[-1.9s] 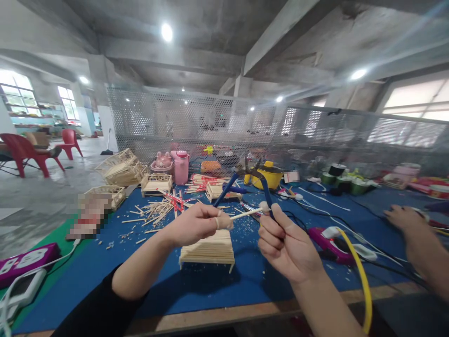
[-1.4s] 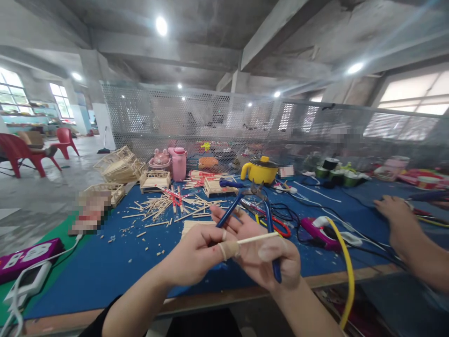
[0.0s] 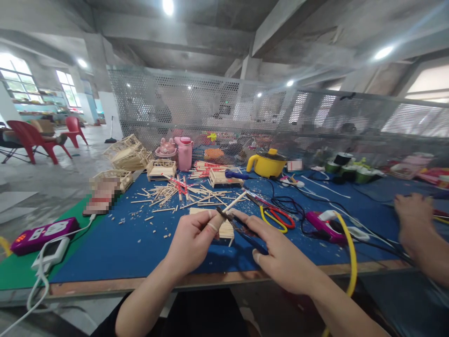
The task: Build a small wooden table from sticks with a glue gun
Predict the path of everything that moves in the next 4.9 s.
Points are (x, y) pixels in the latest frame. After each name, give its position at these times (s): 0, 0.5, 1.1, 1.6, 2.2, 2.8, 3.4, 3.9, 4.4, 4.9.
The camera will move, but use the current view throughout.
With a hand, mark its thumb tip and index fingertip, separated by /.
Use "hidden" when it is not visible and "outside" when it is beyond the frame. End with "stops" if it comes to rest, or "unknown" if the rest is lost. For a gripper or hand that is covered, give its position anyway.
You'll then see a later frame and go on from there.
blue-handled cutting pliers: (239, 229) (239, 228) (240, 239) (263, 202) (234, 205) stops
thin wooden stick: (228, 208) (230, 209) (228, 216) (195, 226) (208, 237) (205, 235) (209, 233) stops
left hand: (223, 215)/(217, 238) (224, 216)/(216, 239) (223, 219)/(215, 241) (197, 225)/(203, 227) (202, 238)/(215, 223) (180, 235)/(178, 226) (186, 231)/(188, 230) (186, 230)/(189, 229) (183, 231)/(181, 220) (183, 232)/(184, 227)
right hand: (259, 254)/(230, 211) (259, 252)/(230, 211) (256, 254)/(232, 212) (261, 225)/(250, 195) (224, 245)/(216, 236) (232, 232)/(228, 231) (233, 236)/(228, 228) (232, 236)/(231, 234) (231, 234)/(227, 235) (236, 240)/(234, 232)

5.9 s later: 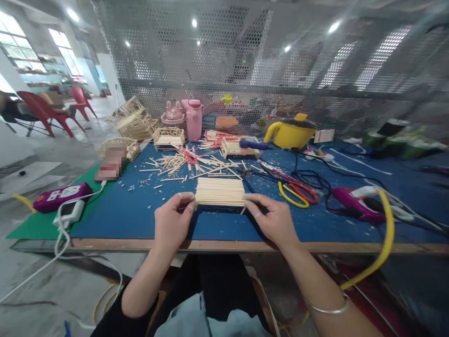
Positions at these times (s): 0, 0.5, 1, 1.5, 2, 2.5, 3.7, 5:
right hand: (248, 202)/(243, 198) (246, 203)/(243, 203) (245, 203)/(243, 204) (248, 208)/(245, 210) (248, 207)/(244, 209) (250, 206)/(245, 207) (250, 206)/(245, 204) (246, 204)/(245, 203)

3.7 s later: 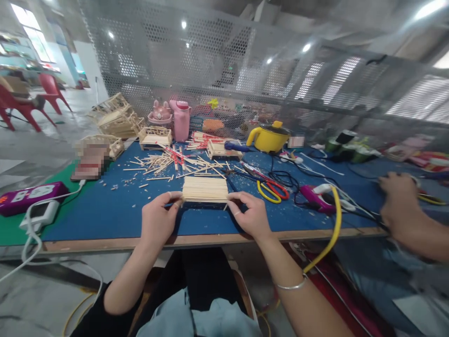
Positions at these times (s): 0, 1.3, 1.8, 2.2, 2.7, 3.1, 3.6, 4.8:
left hand: (180, 200)/(183, 195) (180, 199)/(183, 195) (184, 201)/(181, 192) (182, 198)/(186, 195) (183, 199)/(185, 194) (183, 198)/(180, 185) (181, 198)/(182, 190) (182, 198)/(182, 190)

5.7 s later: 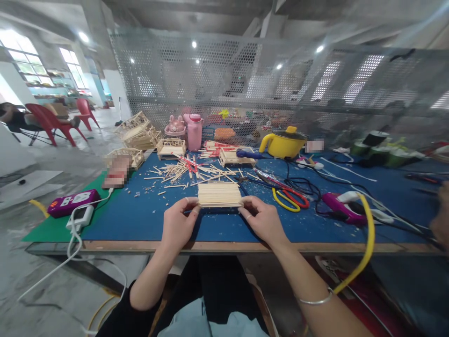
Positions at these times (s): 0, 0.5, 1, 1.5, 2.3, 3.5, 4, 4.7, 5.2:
left hand: (197, 207)/(199, 202) (198, 204)/(202, 203) (197, 205)/(201, 200) (198, 205)/(200, 202) (198, 205)/(201, 201) (196, 204)/(199, 200) (197, 204)/(201, 201) (199, 203)/(196, 190) (198, 204)/(197, 193)

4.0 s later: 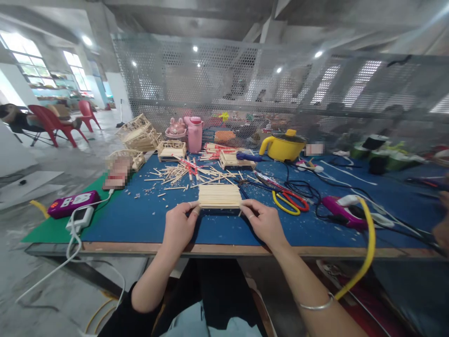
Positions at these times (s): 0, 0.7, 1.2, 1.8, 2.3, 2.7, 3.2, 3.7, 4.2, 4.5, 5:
left hand: (197, 207)/(201, 203) (199, 206)/(196, 192) (198, 206)/(197, 195) (198, 205)/(197, 197) (198, 206)/(197, 198) (197, 208)/(197, 200) (198, 207)/(196, 199) (198, 206)/(196, 198) (199, 207)/(199, 202) stops
right hand: (242, 206)/(238, 206) (242, 206)/(237, 205) (244, 206)/(238, 204) (244, 207)/(238, 206) (242, 209)/(237, 204) (241, 210)/(238, 205) (243, 206)/(238, 204) (242, 206)/(238, 204) (244, 204)/(240, 206) (244, 204)/(239, 207) (252, 208)/(244, 198)

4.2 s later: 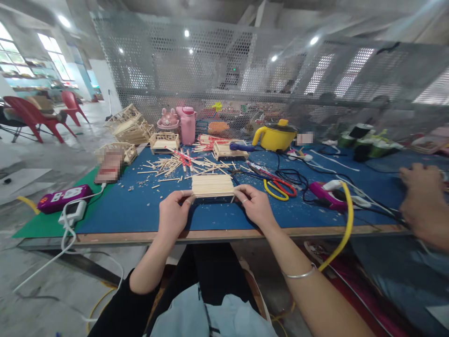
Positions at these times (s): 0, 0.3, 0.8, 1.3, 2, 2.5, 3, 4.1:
left hand: (193, 196)/(193, 192) (193, 196)/(194, 192) (194, 194)/(195, 193) (194, 193)/(194, 191) (193, 196)/(193, 193) (192, 194)/(193, 194) (195, 194)/(193, 195) (193, 195)/(186, 183)

